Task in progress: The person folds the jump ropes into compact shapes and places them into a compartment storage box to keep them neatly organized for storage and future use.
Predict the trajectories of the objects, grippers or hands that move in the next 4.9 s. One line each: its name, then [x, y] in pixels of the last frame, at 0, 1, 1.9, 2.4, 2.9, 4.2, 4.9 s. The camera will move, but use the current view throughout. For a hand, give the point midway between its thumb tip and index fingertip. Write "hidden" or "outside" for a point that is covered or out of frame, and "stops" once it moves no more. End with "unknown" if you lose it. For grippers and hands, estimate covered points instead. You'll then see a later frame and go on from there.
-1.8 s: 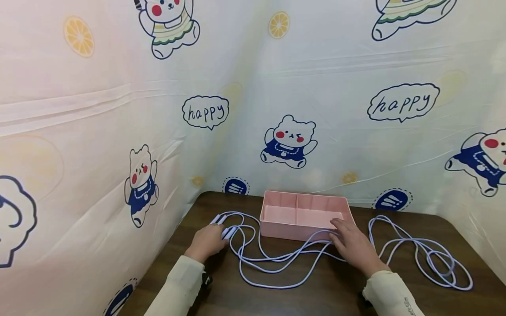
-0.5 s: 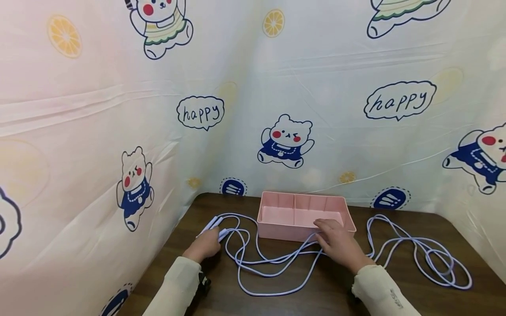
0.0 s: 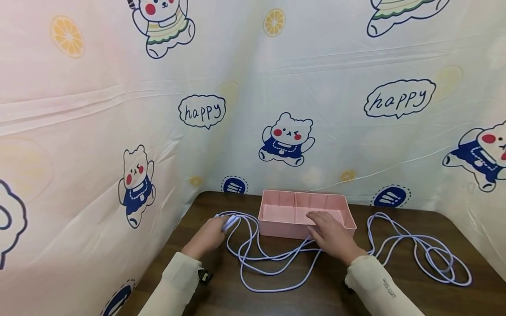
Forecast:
lavender jump rope: [242, 252] [279, 232] [289, 230] [287, 207] [278, 192] [278, 233] [264, 204]
left hand: [221, 227] [265, 231] [266, 236] [252, 209] unknown
right hand: [299, 223] [276, 223] [284, 212] [289, 216] [318, 218] [276, 223] [277, 226]

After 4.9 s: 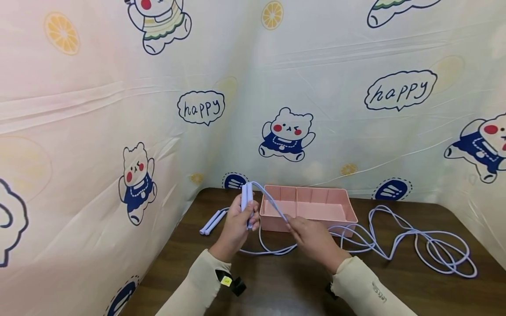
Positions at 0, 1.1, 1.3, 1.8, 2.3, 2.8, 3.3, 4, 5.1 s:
lavender jump rope: [265, 200] [276, 231] [279, 234] [283, 235] [271, 216] [274, 221] [278, 246] [285, 251] [280, 239]
left hand: [247, 199] [275, 230] [282, 236] [274, 245] [263, 221] [266, 226] [271, 255] [278, 257] [270, 243]
right hand: [278, 221] [272, 234] [271, 229] [280, 223] [276, 234] [277, 254] [277, 247] [276, 242] [273, 248]

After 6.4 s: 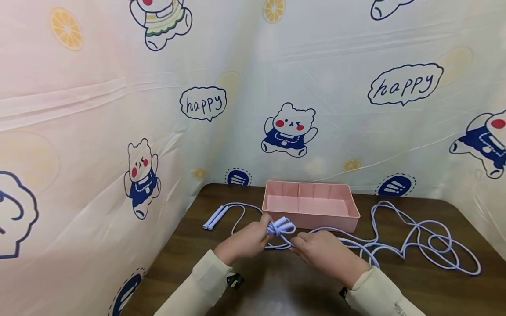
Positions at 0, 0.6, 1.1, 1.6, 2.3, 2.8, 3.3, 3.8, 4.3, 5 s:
lavender jump rope: [281, 227] [291, 248] [289, 246] [288, 249] [286, 236] [281, 228] [280, 235] [287, 257] [284, 234] [288, 233]
left hand: [265, 232] [275, 249] [277, 249] [274, 259] [275, 247] [271, 234] [268, 241] [274, 263] [274, 247] [273, 245]
right hand: [285, 247] [281, 234] [282, 234] [281, 236] [287, 246] [282, 259] [289, 242] [279, 235] [278, 233] [284, 240]

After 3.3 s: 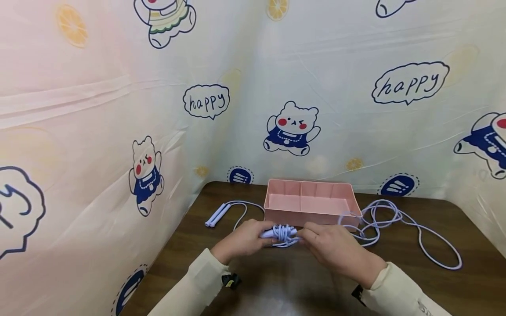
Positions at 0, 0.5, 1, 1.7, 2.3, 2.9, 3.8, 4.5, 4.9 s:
lavender jump rope: [282, 233] [289, 255] [286, 233] [291, 231] [285, 217] [288, 227] [298, 251] [288, 222] [276, 207]
left hand: [270, 239] [276, 261] [276, 245] [275, 243] [271, 225] [275, 237] [280, 258] [274, 233] [264, 219]
right hand: [291, 240] [282, 234] [280, 231] [286, 238] [281, 257] [283, 241] [290, 226] [286, 234] [283, 244]

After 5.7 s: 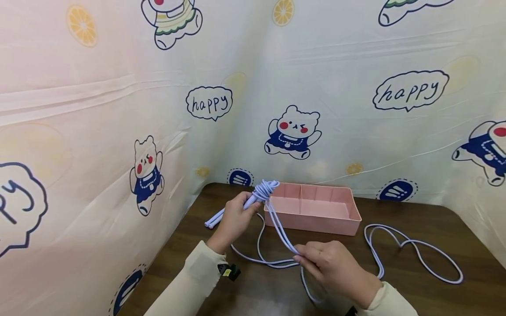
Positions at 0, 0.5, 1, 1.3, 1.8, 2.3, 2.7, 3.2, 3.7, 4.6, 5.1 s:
lavender jump rope: [263, 192] [265, 191] [265, 191] [271, 197] [295, 222] [305, 245] [305, 253] [291, 230] [285, 211] [283, 203] [279, 199]
left hand: [250, 202] [253, 201] [252, 199] [257, 205] [281, 225] [289, 245] [290, 252] [276, 230] [268, 216] [266, 212] [263, 207]
right hand: [286, 258] [289, 270] [283, 259] [290, 256] [293, 234] [296, 218] [300, 202] [299, 210] [289, 233] [281, 244] [286, 239]

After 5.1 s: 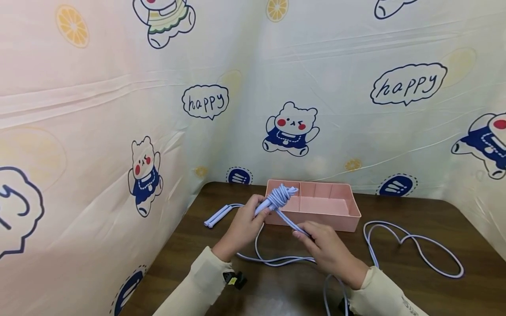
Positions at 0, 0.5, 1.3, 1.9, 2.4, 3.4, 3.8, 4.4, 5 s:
lavender jump rope: [277, 197] [266, 185] [286, 207] [297, 229] [303, 238] [289, 202] [283, 196] [270, 184] [268, 192]
left hand: [261, 205] [250, 194] [268, 211] [279, 226] [285, 233] [268, 206] [263, 201] [250, 189] [249, 195]
right hand: [285, 237] [286, 241] [295, 210] [298, 191] [299, 190] [279, 225] [285, 244] [285, 233] [286, 230]

